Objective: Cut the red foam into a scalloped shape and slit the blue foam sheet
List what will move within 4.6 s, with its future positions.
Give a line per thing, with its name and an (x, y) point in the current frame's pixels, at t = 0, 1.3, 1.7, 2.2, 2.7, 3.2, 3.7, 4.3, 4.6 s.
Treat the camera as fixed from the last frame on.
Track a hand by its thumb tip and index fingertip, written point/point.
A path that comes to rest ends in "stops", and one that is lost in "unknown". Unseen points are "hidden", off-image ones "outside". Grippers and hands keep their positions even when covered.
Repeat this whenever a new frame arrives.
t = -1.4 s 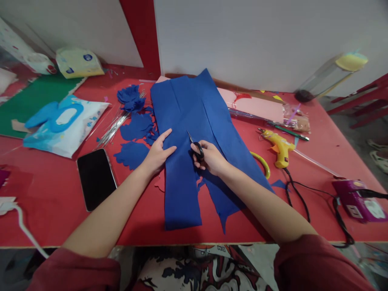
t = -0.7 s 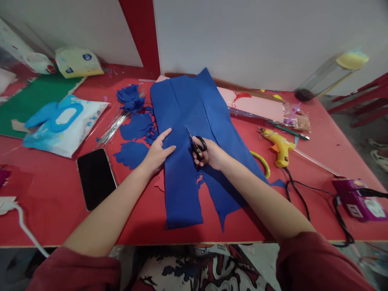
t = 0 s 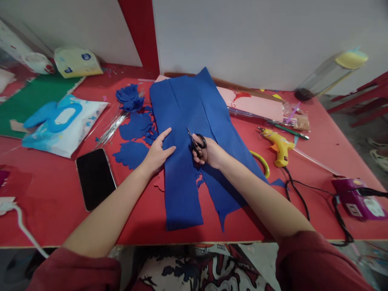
right hand: (190, 134)/(194, 144) (186, 135)/(192, 143) (188, 131)/(191, 140) (188, 130)/(191, 139) (187, 135)/(193, 140) (185, 127)/(188, 138) (188, 127)/(189, 139) (187, 130)/(190, 138) (186, 132)/(191, 138)

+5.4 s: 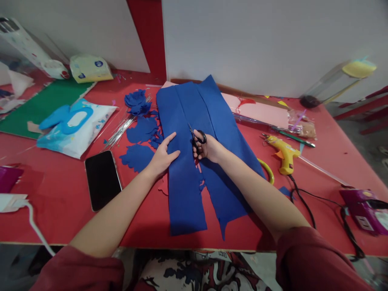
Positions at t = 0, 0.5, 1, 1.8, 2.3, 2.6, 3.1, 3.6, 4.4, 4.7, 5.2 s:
small black-handled scissors: (196, 139) (197, 140) (196, 140) (196, 138) (195, 136) (195, 137) (194, 133) stops
right hand: (193, 131)/(193, 142) (192, 131)/(194, 141) (191, 134)/(195, 139) (190, 130)/(195, 138) (189, 129)/(196, 138) (188, 129)/(195, 137) (186, 124)/(193, 135) (189, 124)/(192, 134) (189, 125)/(195, 132) stops

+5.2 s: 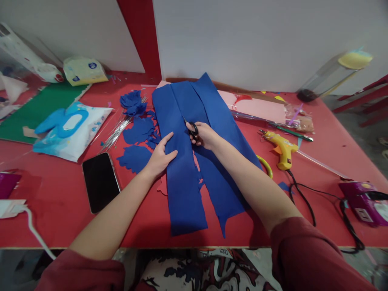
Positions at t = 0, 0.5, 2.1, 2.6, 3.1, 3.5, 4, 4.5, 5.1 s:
small black-handled scissors: (191, 129) (191, 127) (188, 125) (188, 123) (187, 121) (186, 121) (185, 119) (184, 118) (182, 115)
right hand: (185, 123)/(191, 129) (184, 120)/(189, 129) (179, 116)/(188, 125) unknown

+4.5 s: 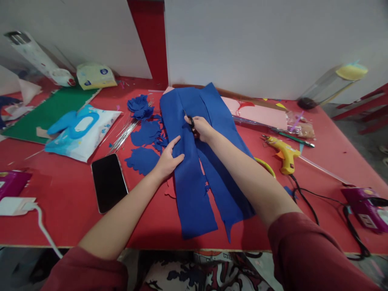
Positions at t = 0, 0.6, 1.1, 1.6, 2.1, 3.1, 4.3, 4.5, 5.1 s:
left hand: (186, 154)/(180, 137) (186, 154)/(181, 137) (186, 155)/(181, 137) (186, 155)/(182, 136) (188, 157)/(184, 135) (178, 122)/(174, 111) (172, 121)/(168, 108) (174, 121)/(170, 108) (173, 124)/(171, 109)
right hand: (181, 116)/(192, 122) (181, 114)/(189, 121) (181, 113)/(190, 120) (181, 111)/(190, 119) (187, 114)/(190, 121) (185, 116)/(191, 123) (185, 109)/(189, 119) stops

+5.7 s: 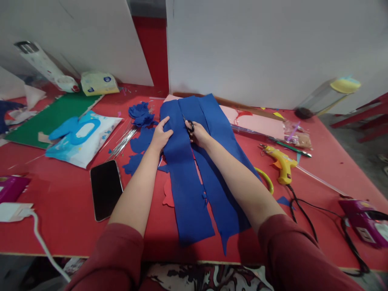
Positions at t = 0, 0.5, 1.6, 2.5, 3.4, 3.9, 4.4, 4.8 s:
small black-handled scissors: (189, 127) (188, 125) (187, 121) (186, 119) (184, 115) (184, 114) stops
right hand: (184, 120)/(187, 128) (180, 120)/(186, 126) (180, 115)/(186, 123) (178, 111)/(186, 120) (178, 107)/(183, 118) (179, 108)/(182, 117) (175, 107)/(179, 117) (176, 105)/(183, 115)

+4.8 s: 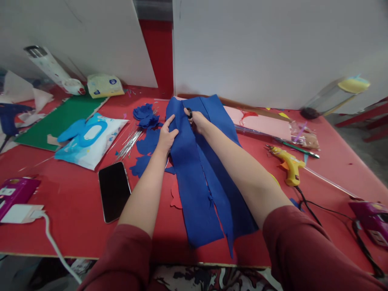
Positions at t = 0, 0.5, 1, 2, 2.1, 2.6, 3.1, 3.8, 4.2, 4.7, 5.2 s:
small black-handled scissors: (188, 114) (189, 112) (188, 112) (187, 108) (187, 108) (186, 106) (186, 105) (185, 104) (185, 103) (187, 102) (189, 101)
right hand: (182, 107)/(188, 116) (184, 106)/(187, 115) (181, 106)/(185, 115) (182, 101)/(183, 112) stops

